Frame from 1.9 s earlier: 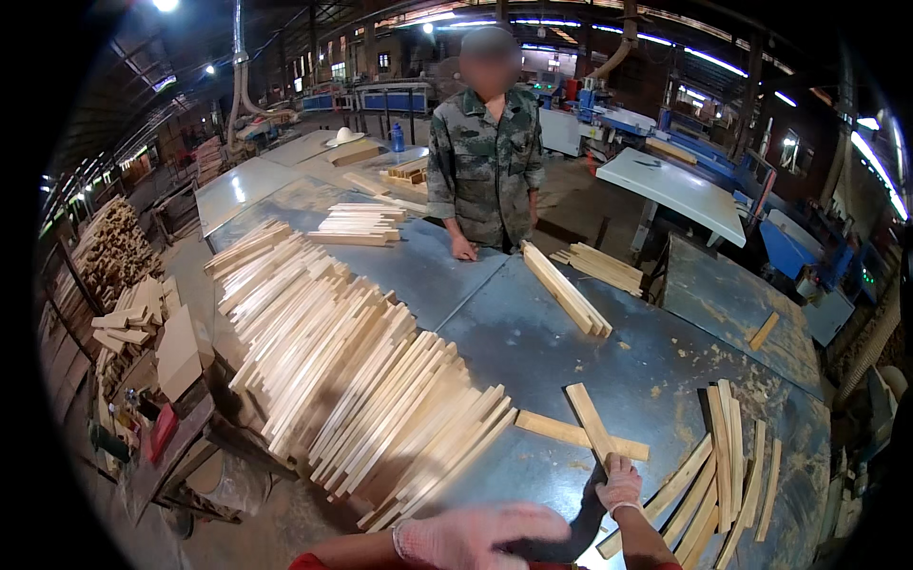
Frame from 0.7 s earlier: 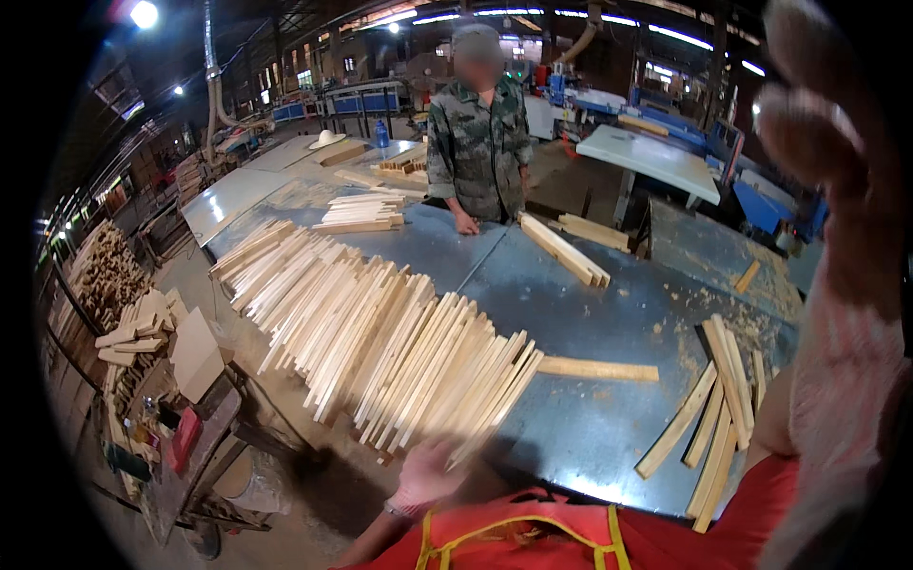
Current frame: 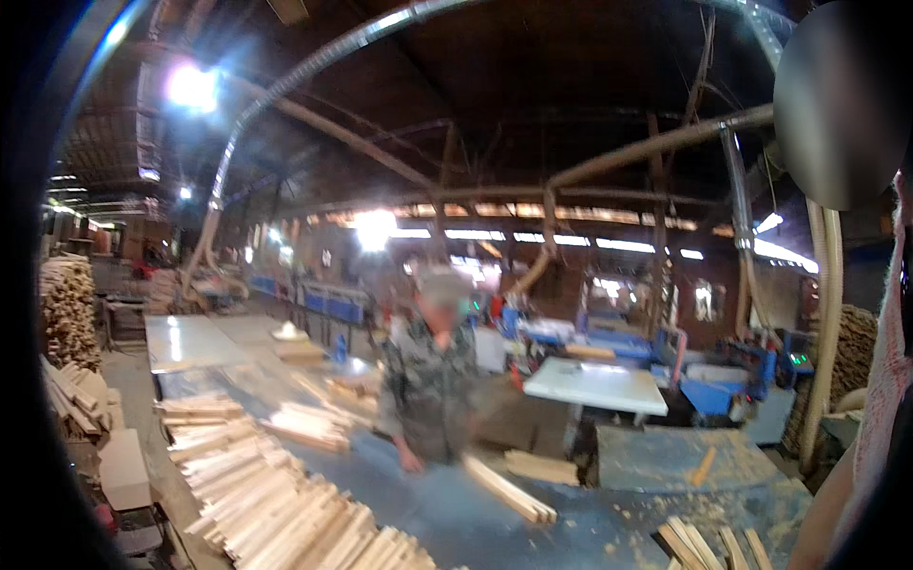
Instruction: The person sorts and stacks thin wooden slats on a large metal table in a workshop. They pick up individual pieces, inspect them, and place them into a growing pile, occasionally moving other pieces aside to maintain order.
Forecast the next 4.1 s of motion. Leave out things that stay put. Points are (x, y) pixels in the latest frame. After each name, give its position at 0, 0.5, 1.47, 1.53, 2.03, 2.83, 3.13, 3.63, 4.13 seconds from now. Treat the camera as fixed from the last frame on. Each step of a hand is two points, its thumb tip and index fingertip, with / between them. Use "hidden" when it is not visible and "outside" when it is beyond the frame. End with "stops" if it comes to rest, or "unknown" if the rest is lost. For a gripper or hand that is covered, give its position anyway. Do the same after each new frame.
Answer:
right hand: (648, 435)/(683, 317) (599, 505)/(606, 448) outside outside outside outside outside outside outside

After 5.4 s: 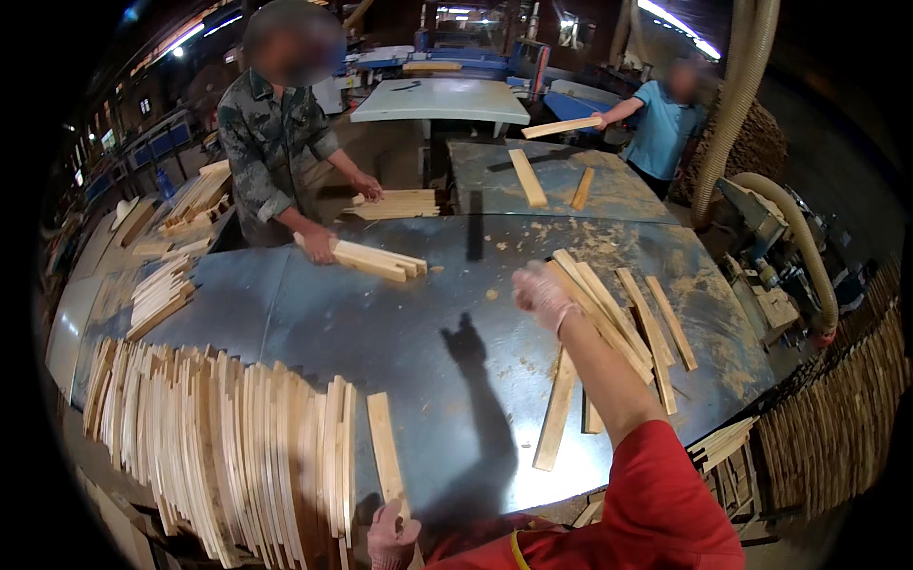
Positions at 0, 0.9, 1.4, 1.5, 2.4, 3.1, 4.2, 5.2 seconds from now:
brownish wooden slat: (385, 456) (345, 498) (344, 498) (347, 490) (378, 450) (478, 442) (370, 471) (395, 468)
left hand: (418, 526)/(393, 504) outside outside/(357, 567) outside (435, 556)/(405, 528) (368, 551)/(360, 531) (377, 512)/(411, 511) (399, 557)/(407, 552)
right hand: (516, 272)/(517, 266) (368, 472)/(369, 450) (378, 493)/(373, 479) (377, 499)/(373, 481) (403, 488)/(391, 473) (476, 503)/(473, 494) (420, 487)/(412, 478) (389, 483)/(395, 474)

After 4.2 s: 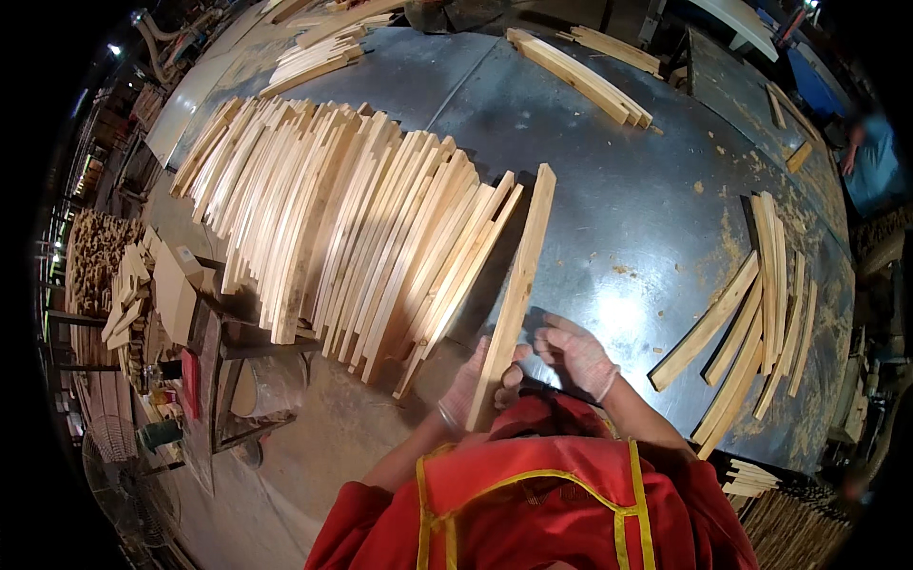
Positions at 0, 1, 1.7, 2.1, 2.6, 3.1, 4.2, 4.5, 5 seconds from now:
brownish wooden slat: (516, 292) (522, 297) (765, 280) (765, 280) (756, 266) (701, 274) (603, 297) (638, 291) (644, 313)
pale wooden slat: (706, 322) (706, 322) (727, 293) (634, 302) (604, 281) (614, 271) (592, 291) (625, 291) (501, 254)
flat wooden slat: hidden hidden (778, 279) (778, 279) (772, 276) (712, 282) (651, 295) (652, 311) (652, 311)
left hand: (486, 339)/(523, 355) (470, 394)/(478, 390) (455, 394)/(451, 395) (567, 383)/(558, 354) (567, 375)/(561, 333) (580, 352)/(587, 331) (586, 332)/(590, 320) (623, 325)/(620, 312) (458, 327)/(452, 291)
right hand: (548, 334)/(539, 319) (508, 311)/(516, 304) (650, 322)/(676, 313) (627, 366)/(652, 341) (751, 331)/(771, 327) (687, 355)/(687, 329) (647, 375)/(664, 347) (621, 398)/(614, 365) (627, 405)/(615, 384)

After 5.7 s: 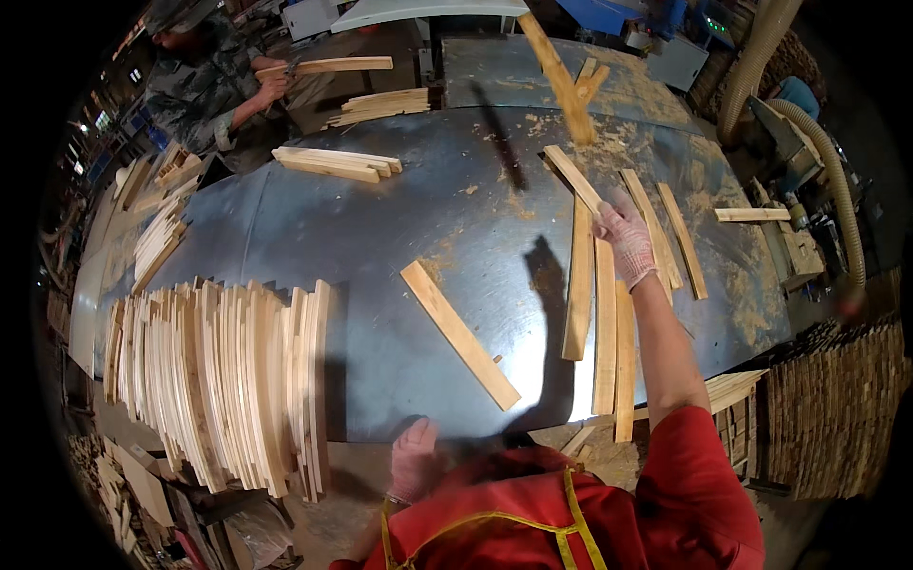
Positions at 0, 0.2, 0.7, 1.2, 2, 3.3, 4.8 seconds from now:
flat wooden slat: (459, 335) (459, 335) (459, 335) (459, 335) (322, 363) (327, 384) hidden
flat wooden slat: (578, 278) (574, 281) (512, 263) (534, 260) (529, 310) (420, 356) hidden
long wooden slat: (603, 325) (603, 325) (603, 325) (603, 325) (603, 325) (525, 345) (560, 61)
orange-brown wooden slat: (625, 361) (625, 361) (625, 361) (625, 361) (625, 361) (439, 364) (422, 388)
left hand: (445, 452)/(435, 424) (468, 450)/(459, 420) (487, 397)/(467, 368) (438, 450)/(420, 422) (321, 421)/(306, 400) (417, 424)/(397, 398) (545, 392)/(534, 376)
right hand: (599, 218)/(600, 207) (567, 305)/(589, 279) (513, 364)/(519, 338) (483, 304)/(513, 280) (559, 381)/(576, 352) (536, 388)/(528, 363) (613, 193)/(624, 174)

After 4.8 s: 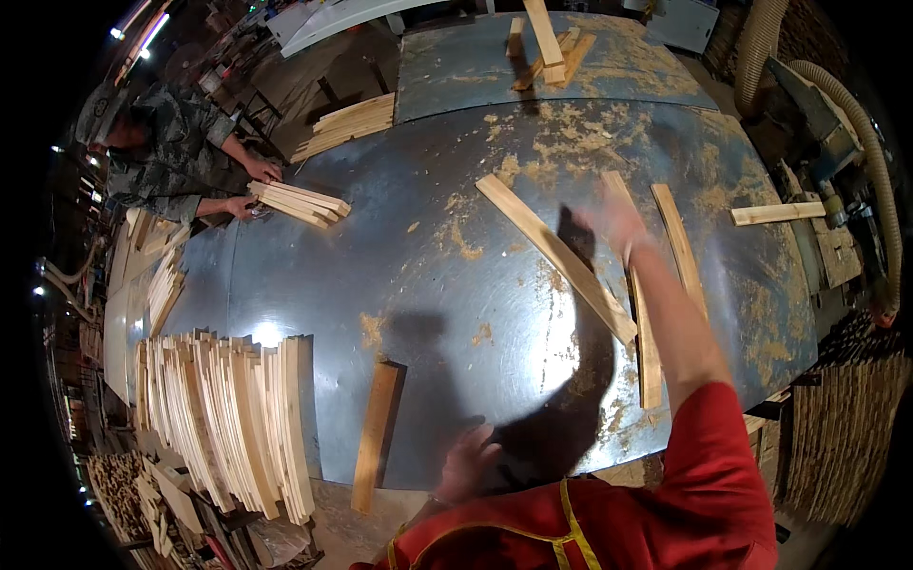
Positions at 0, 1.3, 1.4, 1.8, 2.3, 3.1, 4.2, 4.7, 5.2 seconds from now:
orange-brown wooden slat: (375, 435) (375, 435) (375, 435) (375, 435) (375, 435) (398, 402) (447, 352) (407, 348) (335, 417)
long pale wooden slat: (559, 256) (459, 365) (447, 368) (454, 354) (435, 350) (301, 422) hidden hidden hidden
thin tan wooden slat: hidden (468, 393) (468, 392) (453, 347) (440, 367) (461, 408) hidden hidden hidden
pair of narrow wooden slats: (663, 264) (663, 264) (663, 264) (663, 264) (663, 264) (663, 264) (671, 222) (516, 317) (361, 393)
left hand: (495, 448)/(488, 428) (446, 456)/(436, 431) (440, 456)/(437, 433) (465, 437)/(441, 418) (440, 449)/(417, 416) (393, 472)/(369, 460) (444, 424)/(432, 409) (425, 417)/(404, 402) (361, 484)/(344, 467)
right hand: (585, 216)/(605, 184) (458, 437)/(469, 422) (459, 435)/(464, 425) (462, 441)/(458, 416) (435, 404)/(437, 385) (453, 414)/(455, 404) (679, 292)/(693, 269) (527, 377)/(531, 346) (355, 443)/(366, 414)

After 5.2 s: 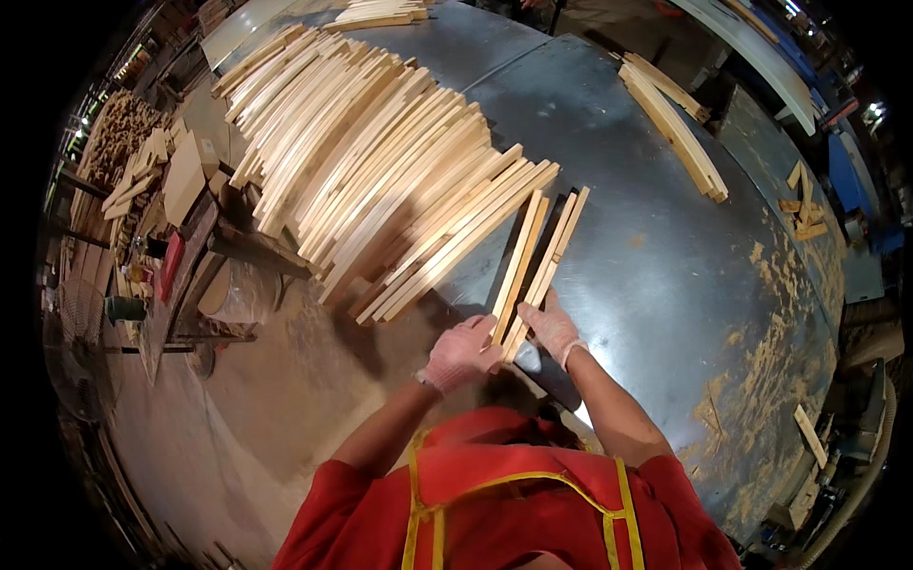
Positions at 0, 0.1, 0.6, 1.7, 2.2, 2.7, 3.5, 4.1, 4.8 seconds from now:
orange-brown wooden slat: (519, 268) (506, 269) (479, 252) hidden hidden hidden hidden hidden hidden
pair of narrow wooden slats: (549, 271) (531, 260) (491, 258) hidden hidden hidden hidden hidden hidden
knotted wooden slat: hidden hidden hidden (620, 483) (602, 475) (543, 468) (551, 485) (532, 340) (525, 260)
pale wooden slat: hidden hidden hidden (541, 454) (541, 454) (541, 454) (547, 472) (528, 300) (512, 249)
tan wooden slat: hidden hidden hidden (530, 477) (530, 477) (521, 470) (530, 483) (526, 329) (512, 267)
tan wooden slat: hidden hidden hidden (463, 301) (463, 301) (462, 298) (516, 472) (525, 302) (497, 256)
left hand: (498, 347)/(490, 317) (477, 353)/(469, 321) (461, 454)/(458, 421) (457, 460)/(462, 454) (480, 385)/(478, 373) (493, 336)/(483, 321) (504, 496)/(502, 488) (518, 356)/(507, 325) (439, 352)/(443, 330)
right hand: (519, 306)/(535, 290) (500, 296)/(521, 276) (537, 453)/(543, 427) (551, 520)/(556, 517) (616, 486)/(615, 483) (510, 471)/(521, 484) (495, 495)/(489, 491) (517, 347)/(524, 356) (560, 276)/(553, 269)

